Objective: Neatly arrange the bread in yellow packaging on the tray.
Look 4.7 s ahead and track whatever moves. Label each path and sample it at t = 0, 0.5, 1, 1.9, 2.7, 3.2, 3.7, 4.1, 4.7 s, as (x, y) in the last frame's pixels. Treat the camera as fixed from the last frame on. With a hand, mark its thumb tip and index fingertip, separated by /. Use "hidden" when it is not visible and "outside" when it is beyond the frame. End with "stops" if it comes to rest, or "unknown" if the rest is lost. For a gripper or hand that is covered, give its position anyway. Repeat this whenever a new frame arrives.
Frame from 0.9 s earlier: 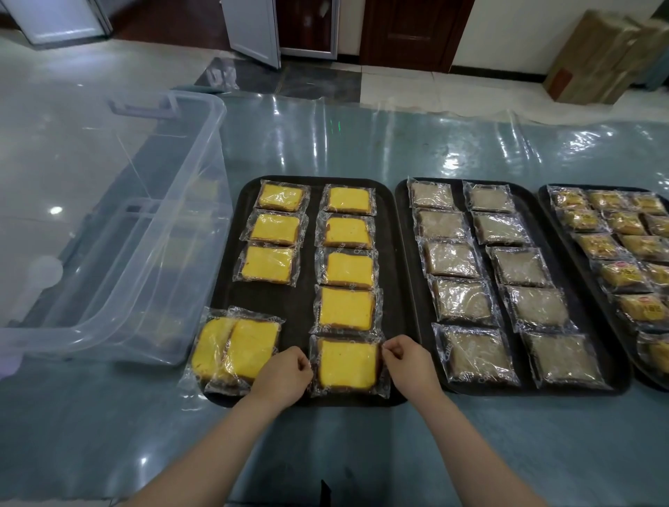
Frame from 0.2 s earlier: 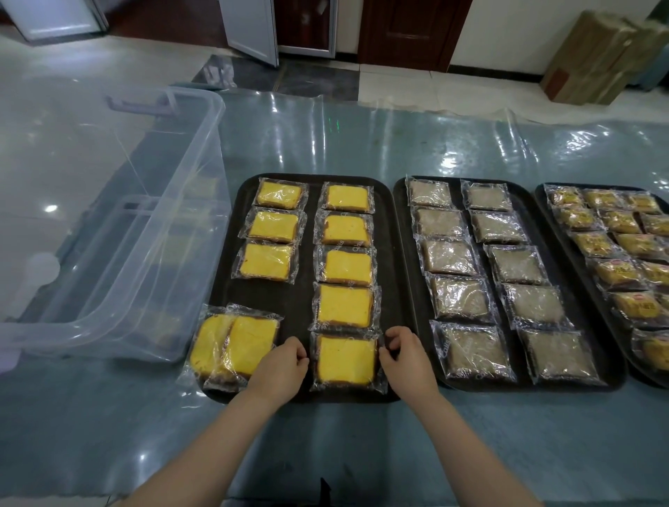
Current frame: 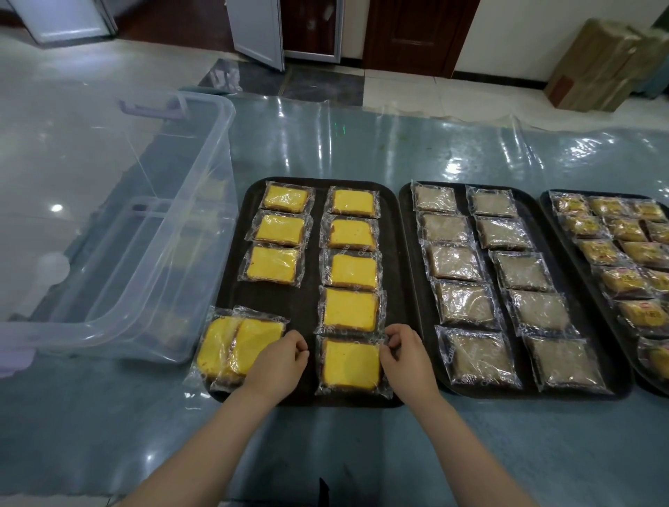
yellow bread in clear wrapper: (257, 346) (257, 346) (254, 348) (260, 347) (271, 347) (274, 340) (280, 316) (274, 304) (266, 302)
left hand: (305, 348)/(304, 349) (263, 328)/(265, 319) (240, 338)/(244, 307) (249, 340)/(239, 321) (251, 329)/(245, 308) (243, 312)/(251, 316) (246, 300)/(250, 303) (244, 298)/(242, 287) (259, 313)/(241, 283)
right hand: (384, 344)/(385, 330) (318, 347)/(311, 333) (281, 361)/(287, 348) (291, 345)/(290, 333) (297, 333)/(287, 325) (300, 329)/(302, 327) (320, 322)/(318, 321) (311, 303)/(310, 296) (300, 300)/(301, 297)

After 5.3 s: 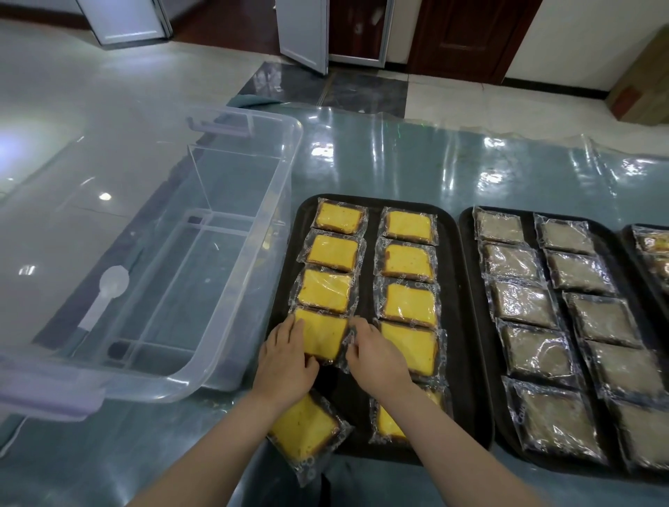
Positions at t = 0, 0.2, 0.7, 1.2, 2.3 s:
yellow bread in clear wrapper: (303, 428) (303, 428) (303, 420) (307, 413) (313, 398)
left hand: (315, 353)/(300, 312) (312, 364)/(299, 322) (288, 386)/(287, 359) (276, 398)/(278, 376) (302, 403)/(289, 364)
right hand: (352, 341)/(352, 317) (347, 360)/(347, 350) (328, 408)/(336, 408) (337, 407)/(339, 393) (331, 401)/(332, 372)

